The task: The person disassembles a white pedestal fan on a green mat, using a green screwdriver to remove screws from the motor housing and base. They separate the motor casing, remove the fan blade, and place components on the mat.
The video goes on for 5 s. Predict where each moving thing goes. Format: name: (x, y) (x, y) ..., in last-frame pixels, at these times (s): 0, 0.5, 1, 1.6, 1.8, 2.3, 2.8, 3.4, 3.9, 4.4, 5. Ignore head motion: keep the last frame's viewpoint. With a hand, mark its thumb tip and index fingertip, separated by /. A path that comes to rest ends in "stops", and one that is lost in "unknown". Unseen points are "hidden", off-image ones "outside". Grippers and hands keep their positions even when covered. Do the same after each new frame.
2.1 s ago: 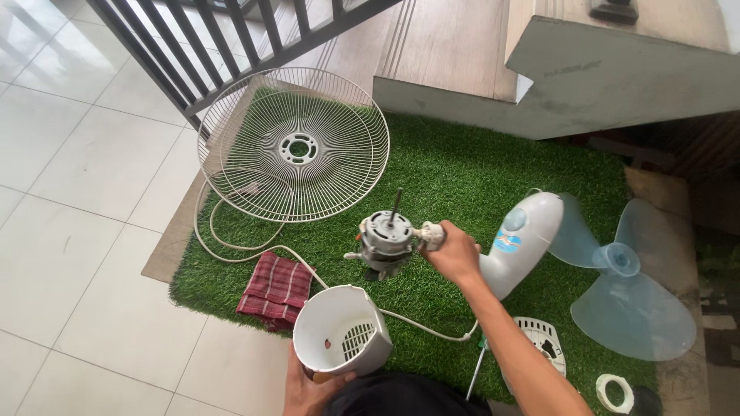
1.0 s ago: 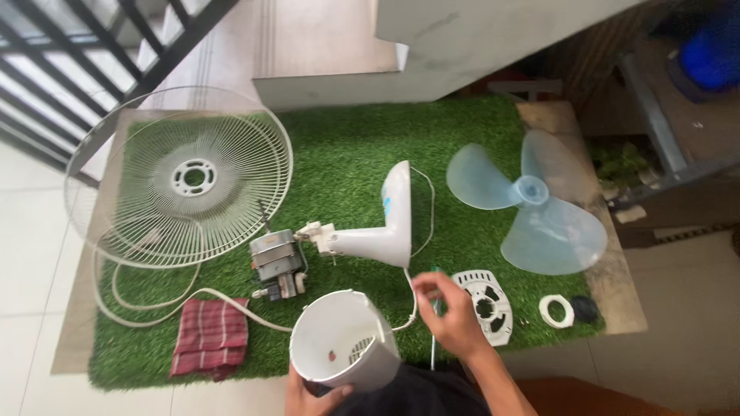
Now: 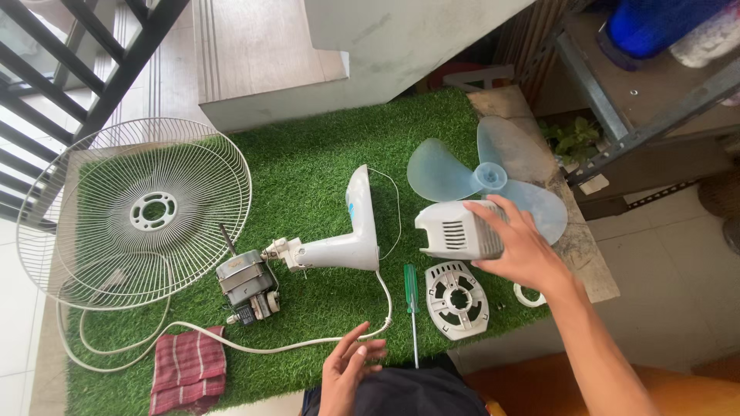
white fan stand with attached motor: (340, 250) (340, 250) (340, 250) (339, 246) (338, 247) (339, 251) (326, 250) (345, 270) (358, 274) (346, 268) (245, 268)
white vented motor casing: (460, 230) (440, 227) (439, 234) stops
left hand: (362, 347)/(365, 324) (350, 354)/(353, 333) (242, 315)/(226, 301) (242, 266)/(223, 274) (241, 266)/(219, 273) (229, 284)/(211, 280) (244, 352)/(227, 337) (267, 299)/(228, 284) (271, 275)/(251, 251) (259, 284)/(228, 253) (232, 306)/(220, 274)
right hand: (477, 268)/(466, 204) (454, 256)/(432, 202) (445, 254)/(442, 233) (397, 322)/(394, 292) (391, 297)/(388, 273) (368, 245)/(379, 241) (344, 260)/(358, 239) (354, 339)/(392, 252) (334, 373)/(391, 272) (314, 373)/(366, 273) (377, 296)/(388, 267)

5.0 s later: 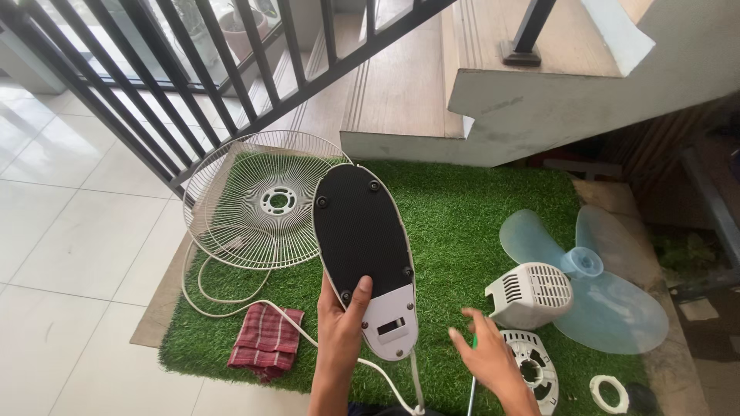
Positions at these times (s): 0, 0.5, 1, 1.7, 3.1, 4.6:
white fan stand with attached motor: (365, 261) (378, 253) (397, 255) (417, 258) (421, 259) (436, 255)
green-handled screwdriver: (474, 361) (466, 346) (563, 362) (552, 366) (546, 364) (574, 347)
left hand: (366, 281)/(354, 257) (401, 292)/(370, 254) (418, 296)/(383, 252) (439, 301)/(396, 247) (441, 304)/(400, 249) (454, 300)/(403, 246)
right hand: (453, 332)/(468, 311) (470, 364)/(474, 311) (543, 364)/(538, 342) (543, 376)/(542, 357) (541, 405)/(552, 364) (598, 378)/(619, 369)

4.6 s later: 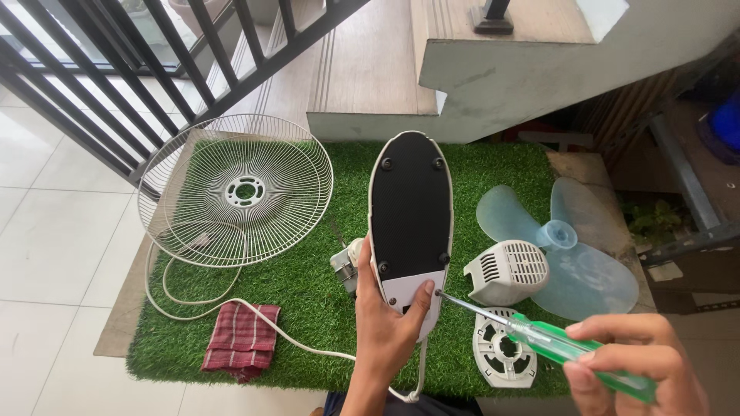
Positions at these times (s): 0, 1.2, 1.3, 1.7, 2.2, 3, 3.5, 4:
white fan stand with attached motor: (409, 239) (382, 236) (378, 237) (392, 239) (400, 241) (394, 239) stops
left hand: (428, 286)/(373, 232) (417, 294)/(347, 237) (414, 293)/(348, 237) (425, 297)/(350, 242) (431, 300)/(356, 245) (430, 296)/(352, 243) stops
right hand: (572, 356)/(592, 348) (557, 354)/(591, 331) (552, 362)/(576, 343) (565, 355)/(590, 342) (564, 368)/(595, 352) (572, 358)/(611, 333) (569, 351)/(603, 336) (574, 377)/(590, 343)

